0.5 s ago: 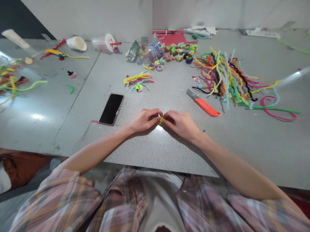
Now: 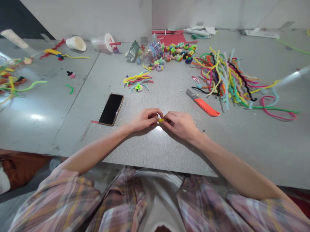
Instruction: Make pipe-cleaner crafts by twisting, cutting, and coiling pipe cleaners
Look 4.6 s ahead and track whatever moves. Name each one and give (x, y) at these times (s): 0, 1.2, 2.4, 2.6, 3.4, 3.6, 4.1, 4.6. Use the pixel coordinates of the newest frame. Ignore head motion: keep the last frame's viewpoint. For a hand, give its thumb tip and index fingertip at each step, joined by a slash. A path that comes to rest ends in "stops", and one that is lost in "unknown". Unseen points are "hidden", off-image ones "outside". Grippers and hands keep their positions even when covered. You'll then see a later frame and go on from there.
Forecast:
translucent white stick: hidden (153, 125) (181, 106) (185, 106) (184, 106) (184, 105) (179, 104) (183, 105)
yellow pipe cleaner: (161, 121) (160, 124) (161, 112) (162, 115) stops
left hand: (160, 120)/(162, 121) (160, 124)/(162, 123) (158, 111)/(162, 108) (162, 117)/(164, 113) (162, 117)/(163, 115) stops
right hand: (162, 121)/(165, 123) (162, 124)/(164, 127) (164, 116)/(163, 115) (164, 116)/(162, 118) stops

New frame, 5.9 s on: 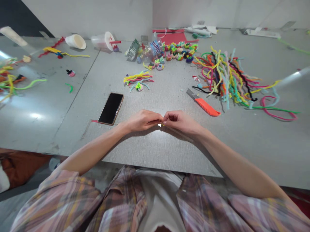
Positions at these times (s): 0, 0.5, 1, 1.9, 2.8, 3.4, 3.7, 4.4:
yellow pipe cleaner: (163, 124) hidden hidden (164, 116) (165, 111) stops
left hand: (161, 123)/(163, 125) (161, 123)/(161, 124) (161, 119)/(162, 120) (161, 117)/(161, 115) (162, 111)/(158, 112) stops
right hand: (161, 123)/(164, 125) (162, 123)/(164, 127) (163, 120)/(163, 122) (166, 118)/(166, 120) (168, 113)/(166, 113) (169, 114)/(167, 115) (169, 116)/(169, 117) (169, 115)/(169, 116)

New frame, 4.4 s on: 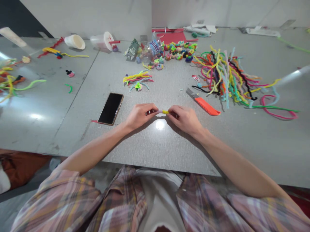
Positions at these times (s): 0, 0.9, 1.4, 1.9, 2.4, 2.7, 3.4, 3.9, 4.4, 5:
left hand: (160, 113)/(158, 113) (161, 117)/(158, 118) (162, 118)/(159, 120) (161, 117)/(160, 116) (162, 116)/(160, 116) (162, 115)/(160, 115) (162, 117)/(161, 117) (163, 117)/(162, 117) (161, 115)/(159, 118) (160, 113)/(152, 122)
right hand: (168, 114)/(169, 116) (167, 118)/(167, 117) (165, 119)/(166, 120) (166, 117)/(166, 119) (167, 117)/(166, 117) (169, 116)/(166, 115) (164, 117)/(164, 118) stops

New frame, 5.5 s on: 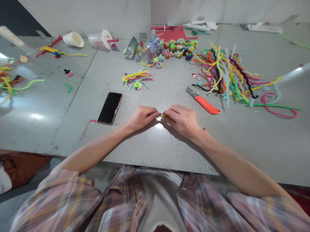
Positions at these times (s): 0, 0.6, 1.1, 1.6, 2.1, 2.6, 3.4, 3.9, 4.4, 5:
left hand: (160, 113)/(155, 121) (162, 115)/(158, 118) (161, 111)/(158, 113) (160, 109)/(157, 112) (162, 113)/(158, 116) (161, 112)/(157, 115) (160, 113)/(159, 113) (161, 115)/(159, 117) stops

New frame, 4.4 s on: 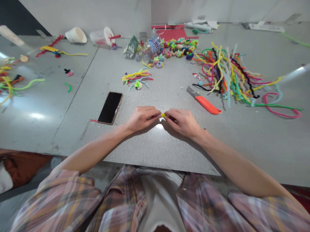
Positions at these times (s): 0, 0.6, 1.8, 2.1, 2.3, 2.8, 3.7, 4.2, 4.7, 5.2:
translucent white stick: hidden hidden (172, 113) (177, 121) (174, 115) (168, 105) (172, 93) (178, 102) (178, 104) (177, 107)
yellow pipe cleaner: (163, 115) (162, 116) (161, 113) (163, 118) (161, 114) (159, 111) (155, 107) (155, 108) stops
left hand: (161, 117)/(160, 117) (162, 117)/(159, 118) (160, 115)/(159, 119) (162, 119)/(162, 121) (160, 116)/(161, 116) (157, 108)/(159, 111) (158, 106)/(158, 109) (158, 111)/(157, 109) (159, 114)/(160, 108) (160, 115)/(159, 112)
right hand: (166, 118)/(164, 119) (164, 118)/(163, 119) (151, 82)/(149, 85) (140, 79)/(140, 83) (140, 77)/(141, 80) unknown

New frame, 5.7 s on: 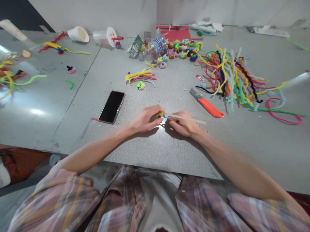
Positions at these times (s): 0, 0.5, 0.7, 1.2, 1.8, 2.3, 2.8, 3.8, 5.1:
translucent white stick: (183, 118) (184, 120) (183, 124) (172, 123) (178, 126) (184, 129) (180, 130) (175, 130) hidden
left hand: (161, 119)/(162, 119) (162, 115)/(162, 120) (163, 117)/(162, 121) (162, 119)/(159, 121) (161, 113)/(160, 116) (161, 122)/(162, 125) (161, 120)/(158, 123) (159, 122)/(156, 126) (157, 118)/(156, 122)
right hand: (168, 122)/(175, 126) (168, 120)/(175, 125) (169, 115)/(178, 120) (169, 115)/(168, 119) (168, 117)/(165, 122) (163, 119)/(164, 125) (168, 118)/(167, 122) (168, 117)/(168, 121) (170, 117)/(167, 120)

